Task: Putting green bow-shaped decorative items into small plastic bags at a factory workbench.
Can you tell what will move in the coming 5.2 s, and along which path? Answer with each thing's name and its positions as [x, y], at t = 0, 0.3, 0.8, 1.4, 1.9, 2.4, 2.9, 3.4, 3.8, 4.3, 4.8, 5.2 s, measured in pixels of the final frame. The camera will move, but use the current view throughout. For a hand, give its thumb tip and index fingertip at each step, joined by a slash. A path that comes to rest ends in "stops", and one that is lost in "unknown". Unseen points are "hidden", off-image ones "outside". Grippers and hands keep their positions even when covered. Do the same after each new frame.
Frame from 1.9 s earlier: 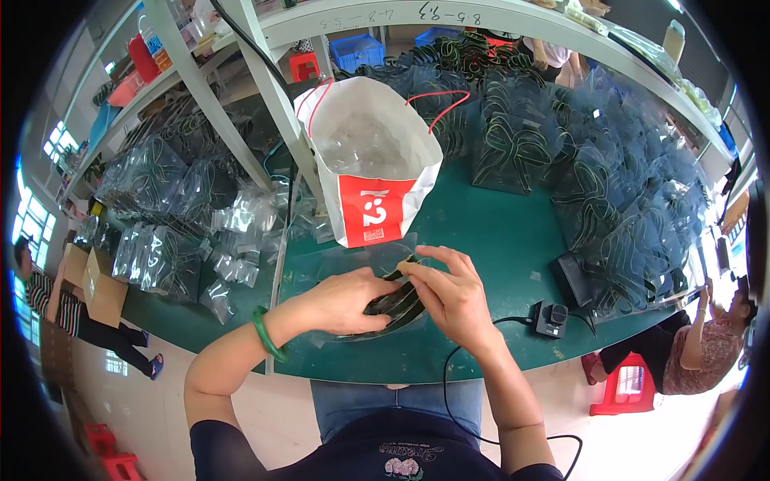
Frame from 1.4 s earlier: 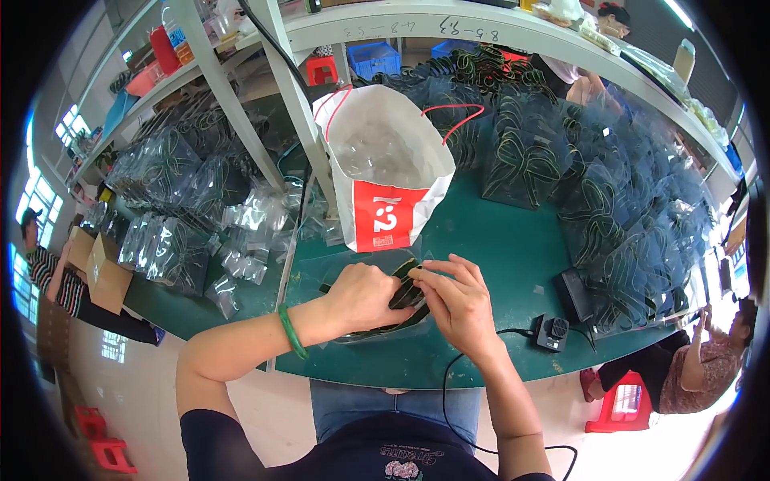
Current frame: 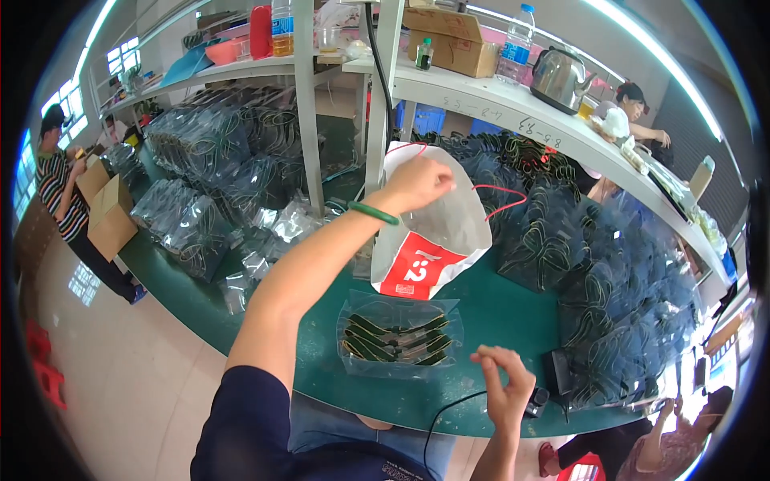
small clear plastic piece: hidden hidden [367, 270] [409, 314] [399, 322] [405, 326] [407, 324] [411, 325] [408, 319] [419, 320] [427, 325] [432, 333]
left hand: [450, 185]/[448, 178] [350, 253]/[359, 246] [354, 274]/[358, 261] [388, 326]/[390, 312] [382, 327]/[386, 309] [379, 322]/[390, 318] [386, 302]/[390, 297] [393, 330]/[397, 306] [386, 308]/[402, 293] [388, 320]/[396, 295] [401, 348]/[406, 316] [418, 361]/[427, 354]
right hand: [489, 359]/[487, 353] [527, 379]/[524, 374] [450, 329]/[457, 304] [423, 327]/[435, 301] [414, 328]/[419, 312] [423, 337]/[429, 322] [428, 340]/[420, 334] [430, 327]/[436, 313] [428, 332]/[432, 312] [437, 329]/[443, 319] [449, 321]/[464, 301] [445, 324]/[459, 305]

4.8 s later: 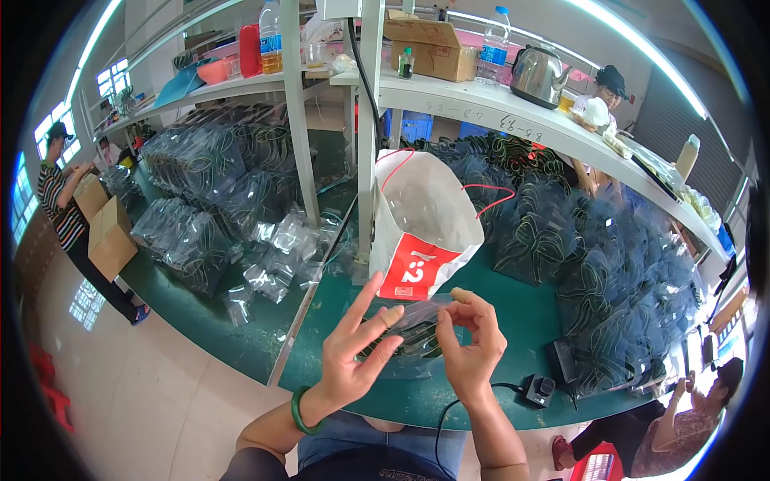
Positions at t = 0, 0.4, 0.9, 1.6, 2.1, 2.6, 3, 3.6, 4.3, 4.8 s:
small clear plastic piece: [422, 319] [427, 326] [413, 317] [431, 343] [419, 329] [414, 335] [414, 329] [411, 336] [412, 355] [404, 325]
left hand: [398, 342]/[401, 310] [417, 354]/[424, 346] [396, 331]/[389, 305] [421, 366]/[421, 331] [395, 330]/[397, 313] [399, 341]/[405, 324] [404, 337]/[403, 317] [391, 328]/[395, 315] [398, 344]/[408, 321] [363, 359]/[363, 325]
right hand: [442, 313]/[455, 292] [439, 316]/[451, 296] [428, 329]/[436, 300] [429, 323]/[438, 298] [435, 338]/[444, 301] [418, 346]/[433, 305] [421, 348]/[443, 324] [426, 353]/[441, 330] [421, 352]/[438, 314] [410, 320]/[406, 285]

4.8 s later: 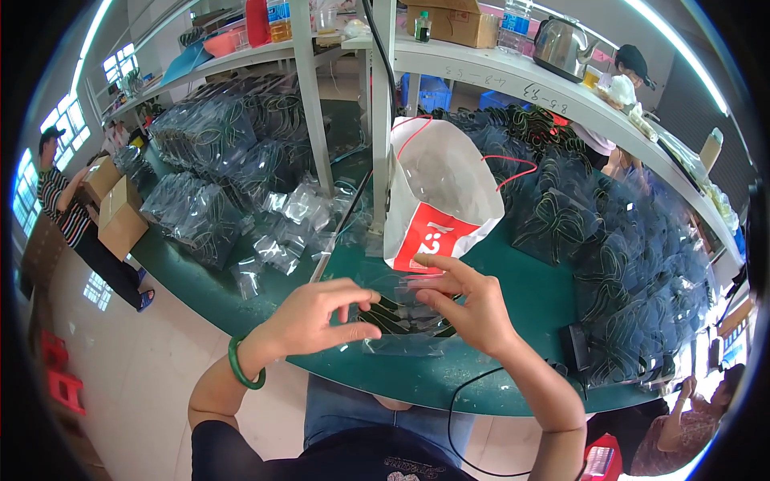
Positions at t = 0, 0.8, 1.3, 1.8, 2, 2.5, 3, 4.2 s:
clear plastic package of green bows: [407, 315] [406, 304] [410, 304] [405, 301] [409, 299] [417, 302] [419, 300] [423, 297]
small clear plastic piece: [417, 302] [390, 310] [387, 314] [392, 305] [401, 311] stops
left hand: [373, 337]/[374, 300] [377, 338]/[378, 322] [377, 339]/[373, 322] [381, 348]/[378, 322] [384, 350]/[379, 320] [379, 365]/[379, 323] [370, 370]/[375, 319] [379, 331]/[383, 311]
right hand: [424, 296]/[421, 258] [393, 316]/[376, 286] [402, 323]/[375, 296] [419, 312]/[399, 280] [420, 302]/[408, 280] [412, 303]/[407, 281] [407, 301]/[413, 283] [413, 315]/[410, 307]

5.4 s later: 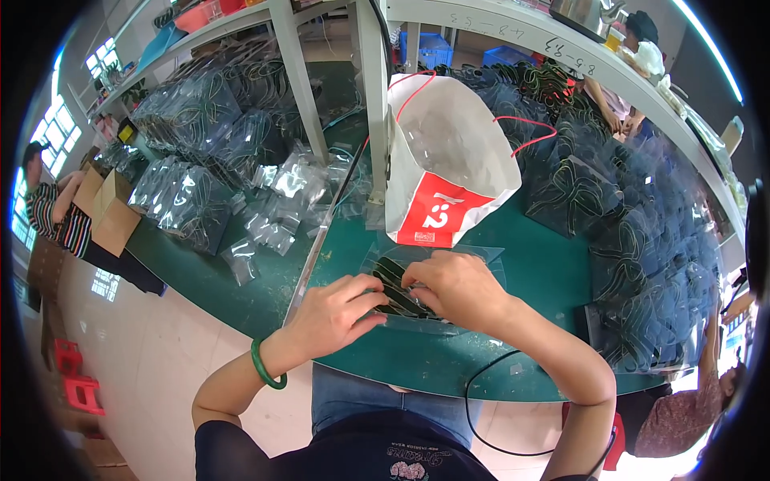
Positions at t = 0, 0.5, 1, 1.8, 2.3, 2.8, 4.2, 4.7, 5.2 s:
clear plastic package of green bows: [430, 290] [432, 289] [434, 296] [461, 310] [472, 299] [474, 298] [420, 302] [398, 309] [395, 305]
left hand: [382, 321]/[383, 303] [381, 320]/[372, 315] [399, 351]/[389, 343] [414, 355]/[419, 344] [420, 346]/[434, 329] [417, 350]/[438, 321] [342, 296]/[349, 266] [384, 338]/[371, 321] [382, 336]/[373, 334]
right hand: [414, 295]/[412, 283] [452, 320]/[449, 310] [420, 315]/[408, 306] [441, 383]/[436, 366] [453, 368]/[453, 344] [447, 368]/[450, 349] [484, 359]/[482, 335] [416, 329]/[396, 302] [422, 318]/[413, 309]

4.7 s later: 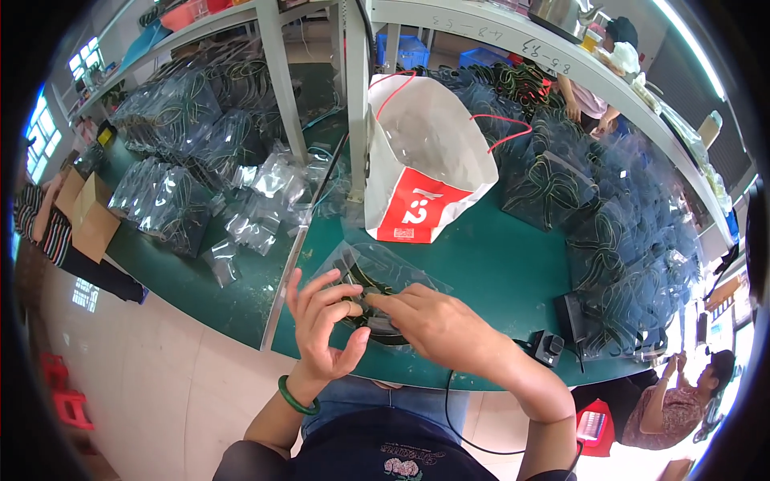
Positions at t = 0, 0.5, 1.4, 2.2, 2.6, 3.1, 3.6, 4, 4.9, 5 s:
clear plastic package of green bows: [383, 301] [379, 298] [388, 281] [384, 273] [383, 271] [376, 269] [385, 274] [419, 298] [411, 292] [413, 289]
left hand: [370, 329]/[356, 314] [369, 328]/[359, 327] [385, 346]/[374, 323] [383, 326]/[383, 315] [381, 332]/[382, 313] [379, 335]/[380, 321] [326, 296]/[324, 270] [400, 368]/[376, 305] [367, 307]/[362, 284] [372, 312]/[380, 296]
right hand: [401, 320]/[380, 294] [405, 310]/[396, 301] [428, 349]/[410, 323] [423, 326]/[410, 314] [409, 324]/[406, 310] [414, 327]/[400, 312] [379, 389]/[390, 328] [463, 326]/[511, 289] [473, 284]/[475, 272] [471, 287]/[469, 277]

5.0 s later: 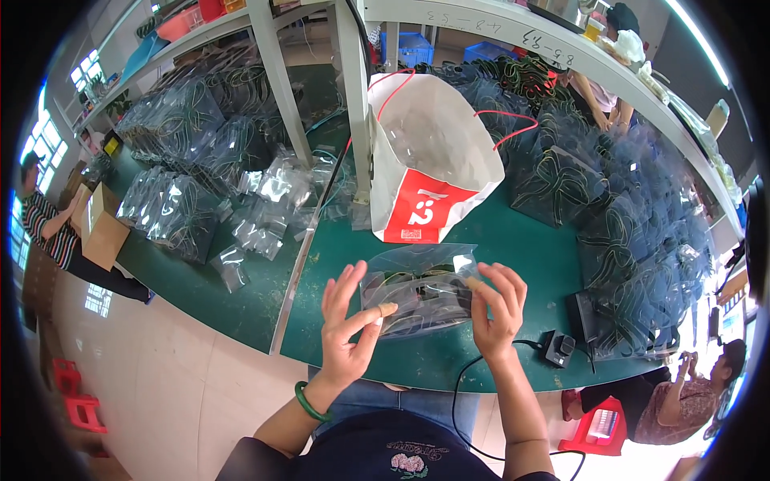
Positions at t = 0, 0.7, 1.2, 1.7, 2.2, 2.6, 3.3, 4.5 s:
left hand: [377, 317]/[385, 301] [385, 339]/[376, 333] [378, 339]/[380, 340] [381, 338]/[383, 332] [368, 300]/[358, 268] [381, 323]/[387, 297] [387, 325]/[397, 307] [387, 318]/[358, 258]
right hand: [479, 290]/[476, 280] [467, 312]/[467, 287] [459, 310]/[462, 303] [460, 309]/[466, 305] [464, 300]/[465, 280] [466, 303]/[457, 280] [429, 331]/[429, 309] [432, 337]/[446, 301]

